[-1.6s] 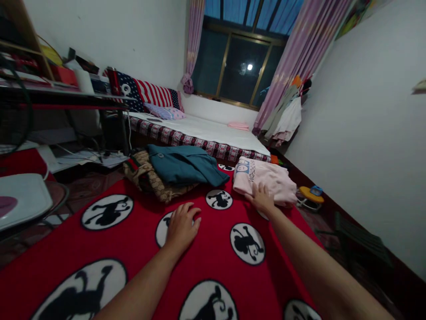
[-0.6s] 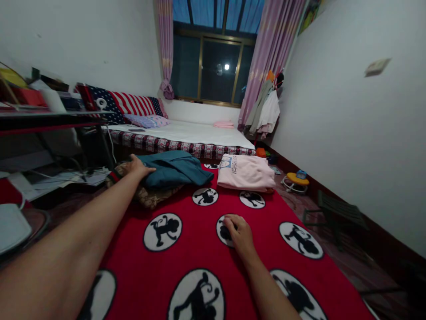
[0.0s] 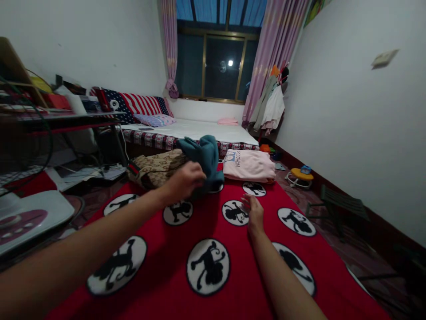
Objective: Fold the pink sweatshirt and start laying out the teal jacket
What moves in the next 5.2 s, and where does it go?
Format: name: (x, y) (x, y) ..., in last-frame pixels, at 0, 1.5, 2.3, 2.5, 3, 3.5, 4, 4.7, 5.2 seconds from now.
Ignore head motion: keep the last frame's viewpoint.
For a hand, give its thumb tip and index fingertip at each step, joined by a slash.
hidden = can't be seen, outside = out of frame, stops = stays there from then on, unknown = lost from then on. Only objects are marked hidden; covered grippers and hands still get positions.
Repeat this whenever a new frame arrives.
teal jacket: (203, 160) (207, 222) (202, 241) (203, 245) (202, 243) (203, 245) (202, 249) (187, 225) (194, 250)
brown patterned garment: (160, 167) (160, 167) (160, 167) (168, 169) (171, 166) stops
left hand: (200, 184)/(204, 183) (153, 201)/(149, 203) (171, 199)/(173, 194) (158, 191)/(171, 174) (169, 175)/(177, 167) (179, 178)/(183, 168) (198, 215)/(197, 206) (188, 233)/(189, 205) outside
right hand: (254, 194)/(244, 195) (277, 191)/(282, 189) (241, 208)/(250, 201) (243, 208)/(250, 202) (242, 209)/(249, 203) (243, 208)/(250, 203) (245, 209)/(257, 203) (255, 215)/(263, 198) (281, 293)/(274, 289)

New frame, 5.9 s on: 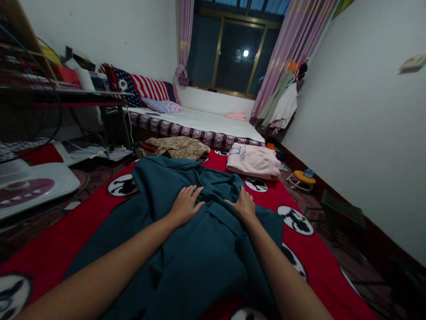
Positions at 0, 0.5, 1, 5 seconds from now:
teal jacket: (196, 236) (201, 241) (205, 245) (207, 235)
left hand: (203, 202)/(202, 189) (193, 187)/(192, 174) (191, 180)/(186, 167) (169, 152)/(171, 146)
right hand: (226, 200)/(244, 187) (276, 199)/(282, 195) (277, 223)/(283, 220) (286, 232)/(286, 220)

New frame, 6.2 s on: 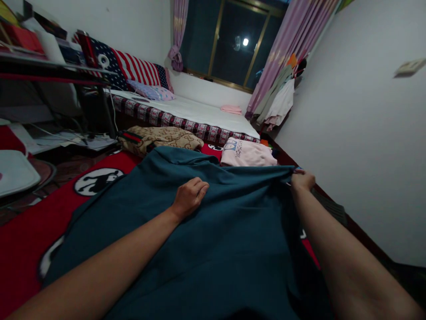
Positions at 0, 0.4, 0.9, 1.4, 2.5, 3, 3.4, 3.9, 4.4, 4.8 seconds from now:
teal jacket: (200, 233) (196, 232) (192, 234) (192, 235) (192, 240) (190, 235) (186, 230) (183, 231) (184, 232) (187, 232)
left hand: (208, 187)/(210, 187) (209, 191)/(209, 181) (206, 186)/(209, 178) (210, 197)/(211, 185) (217, 209)/(224, 199) (216, 203)/(223, 187) (206, 195)/(216, 191) (213, 194)/(214, 196) (213, 195)/(211, 199) (198, 177)/(201, 180)

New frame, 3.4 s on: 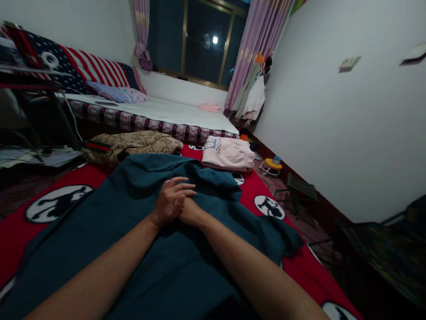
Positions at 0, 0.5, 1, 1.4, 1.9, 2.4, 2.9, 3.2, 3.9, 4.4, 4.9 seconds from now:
teal jacket: (170, 236) (169, 237) (169, 238) (172, 238) (169, 231) (169, 237) (175, 241) (178, 242) (174, 243) stops
left hand: (186, 197)/(197, 191) (195, 194)/(198, 196) (195, 196)/(195, 200) (177, 180)/(182, 182) (136, 169)/(153, 173) (143, 169)/(158, 176) (146, 171)/(159, 174) (164, 175)/(172, 182) (183, 191)/(183, 180) stops

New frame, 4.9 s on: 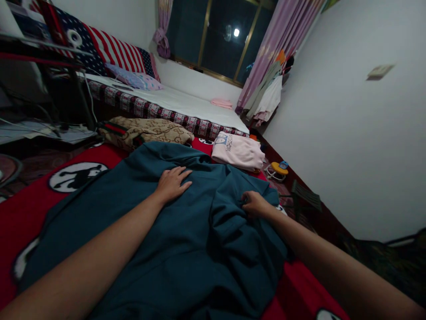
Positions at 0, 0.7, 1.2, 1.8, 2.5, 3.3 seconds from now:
teal jacket: (176, 229) (165, 234) (167, 236) (166, 234) (167, 233) (175, 232)
right hand: (247, 207)/(242, 200) (281, 227)/(281, 219) (337, 254)/(332, 251) (277, 241)/(270, 222) (257, 231)/(260, 219) (270, 218)/(267, 210)

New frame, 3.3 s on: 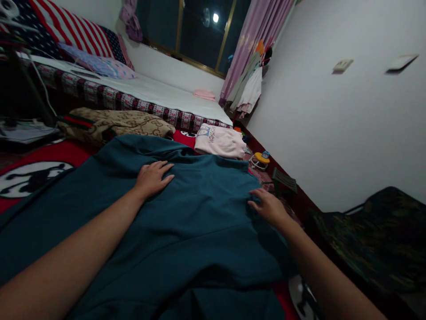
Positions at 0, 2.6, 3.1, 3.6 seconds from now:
teal jacket: (160, 227) (174, 250) (176, 196) (179, 194)
left hand: (173, 175)/(173, 165) outside (90, 175)/(89, 178) (138, 200)/(133, 183)

